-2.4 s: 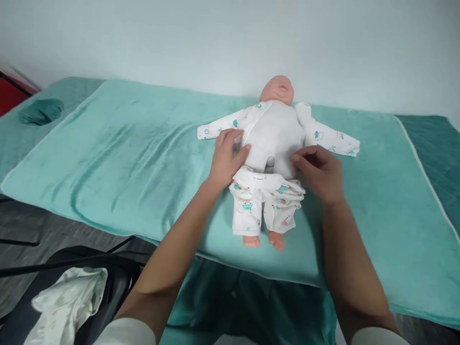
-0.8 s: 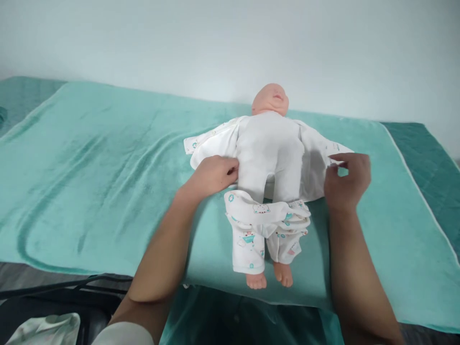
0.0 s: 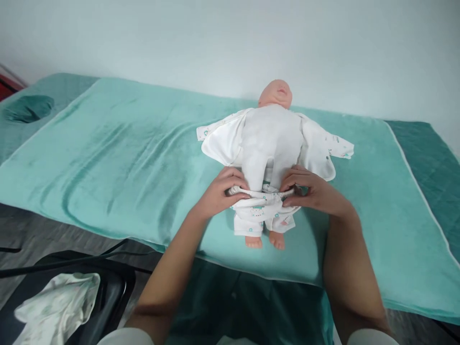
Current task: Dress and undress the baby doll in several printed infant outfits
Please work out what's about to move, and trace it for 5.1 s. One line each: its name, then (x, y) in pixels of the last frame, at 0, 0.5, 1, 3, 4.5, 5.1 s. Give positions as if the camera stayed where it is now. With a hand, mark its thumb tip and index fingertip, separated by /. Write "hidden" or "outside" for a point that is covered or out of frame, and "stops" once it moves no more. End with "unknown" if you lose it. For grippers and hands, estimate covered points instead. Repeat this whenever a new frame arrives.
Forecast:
white printed baby pants: (264, 209) (267, 194) (269, 180) (272, 182) (281, 184) (267, 182)
left hand: (252, 197)/(249, 191) (250, 154)/(246, 155) (249, 129)/(245, 133) (252, 143)/(253, 148) (251, 149)/(258, 144) (245, 144)/(245, 145)
right hand: (281, 205)/(284, 197) (297, 182)/(300, 181) (301, 159)/(307, 155) (288, 146)/(298, 143) unknown

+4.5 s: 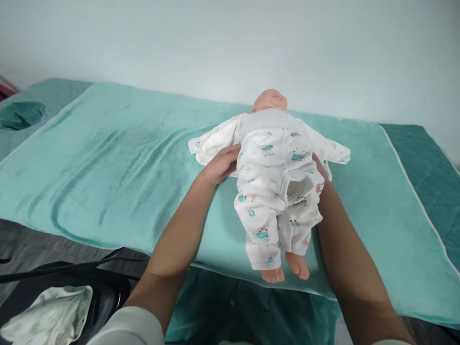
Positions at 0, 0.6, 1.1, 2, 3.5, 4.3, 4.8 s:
white printed baby pants: (277, 192) (264, 188) (252, 188) (256, 178) (264, 186) (264, 257) (231, 269)
baby doll: (275, 161) (267, 160) (263, 161) stops
left hand: (247, 157)/(253, 151) (241, 150)/(241, 152) (240, 141)/(242, 139) (250, 122)/(246, 124) (235, 171)/(239, 162) (229, 236)/(229, 236) (218, 234)/(223, 226)

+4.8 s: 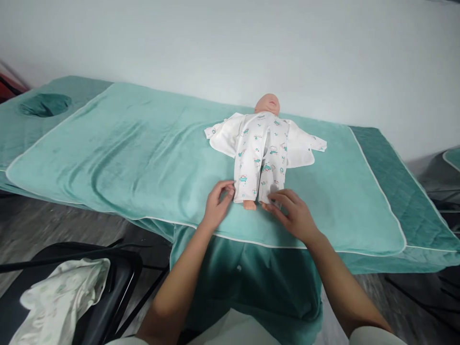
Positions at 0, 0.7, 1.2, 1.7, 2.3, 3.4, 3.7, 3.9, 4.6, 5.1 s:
white printed baby shirt: (229, 134) (229, 134) (229, 134) (229, 134) (231, 131) (235, 134) (237, 133) (267, 140) stops
left hand: (232, 191)/(235, 188) (244, 163)/(248, 155) (246, 159)/(246, 153) (243, 156)/(241, 159) (227, 154)/(232, 155) (221, 145)/(221, 150) (226, 143)/(224, 151) (241, 137)/(239, 146) (256, 116)/(256, 111) (256, 109)/(255, 108)
right hand: (270, 208)/(269, 203) (281, 172)/(277, 164) (269, 164)/(267, 156) (267, 169)/(265, 160) (286, 159)/(284, 164) (283, 123)/(281, 125) (273, 119)/(270, 119) (276, 120)/(271, 119) (275, 119)/(273, 121) (274, 117)/(270, 117)

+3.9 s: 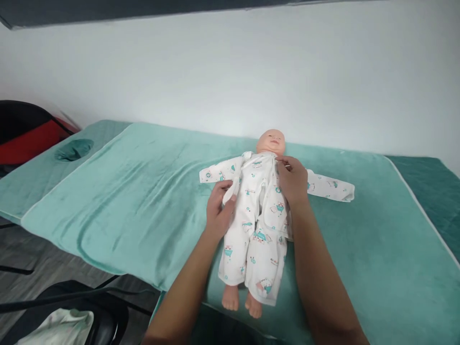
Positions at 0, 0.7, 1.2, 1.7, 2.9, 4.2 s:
left hand: (231, 197)/(228, 206) (255, 161)/(255, 156) (253, 155)/(253, 152) (263, 157)/(269, 157) (272, 154)/(269, 156) (264, 158)/(267, 159)

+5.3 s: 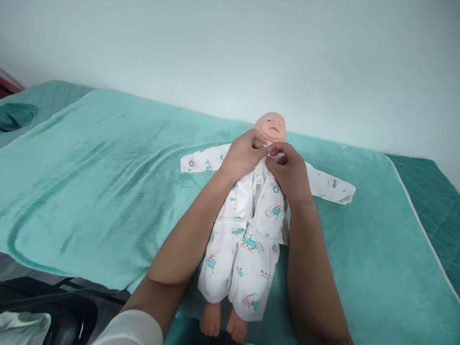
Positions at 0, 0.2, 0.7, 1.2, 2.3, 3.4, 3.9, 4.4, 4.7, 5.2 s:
white printed baby shirt: (264, 192) (265, 191) (264, 191) (265, 192) (266, 194) (255, 180) (255, 182) (253, 184) stops
left hand: (270, 148)/(265, 145) (264, 155)/(263, 142) (265, 154)/(268, 154) (257, 150)/(270, 154) (252, 154)/(267, 149) (253, 172)/(252, 172) (254, 168)/(256, 170) (260, 169)/(260, 171) (260, 170)/(261, 170) (260, 173)/(258, 171)
right hand: (269, 161)/(268, 152) (268, 160)/(268, 151) (268, 157)/(270, 153) (273, 153)/(269, 158) (271, 160)/(261, 156) (264, 174)/(268, 178) (265, 175)/(269, 182) (263, 174)/(268, 177) (263, 175)/(266, 173) (257, 181)/(263, 173)

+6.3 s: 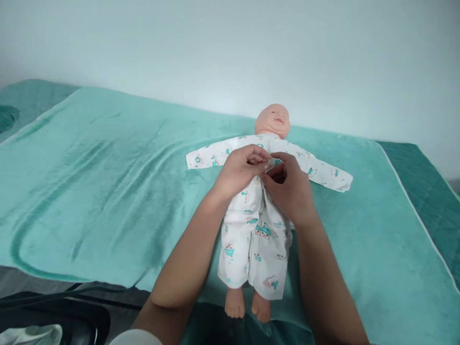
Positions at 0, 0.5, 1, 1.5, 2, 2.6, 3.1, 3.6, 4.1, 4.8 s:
left hand: (271, 165)/(271, 160) (264, 166)/(265, 165) (258, 186)/(260, 186) (264, 185)/(260, 187) (267, 182)/(263, 182) (277, 186)/(267, 187) (273, 186)/(266, 186) (274, 187)/(265, 186) (273, 190)/(266, 188) (258, 191)/(268, 179)
right hand: (263, 175)/(268, 157) (260, 179)/(278, 153) (267, 192)/(272, 197) (268, 201)/(266, 194) (270, 190)/(272, 196) (275, 186)/(279, 189) (270, 181)/(279, 193) (271, 176)/(277, 189) (271, 176)/(278, 186) (267, 177)/(274, 188)

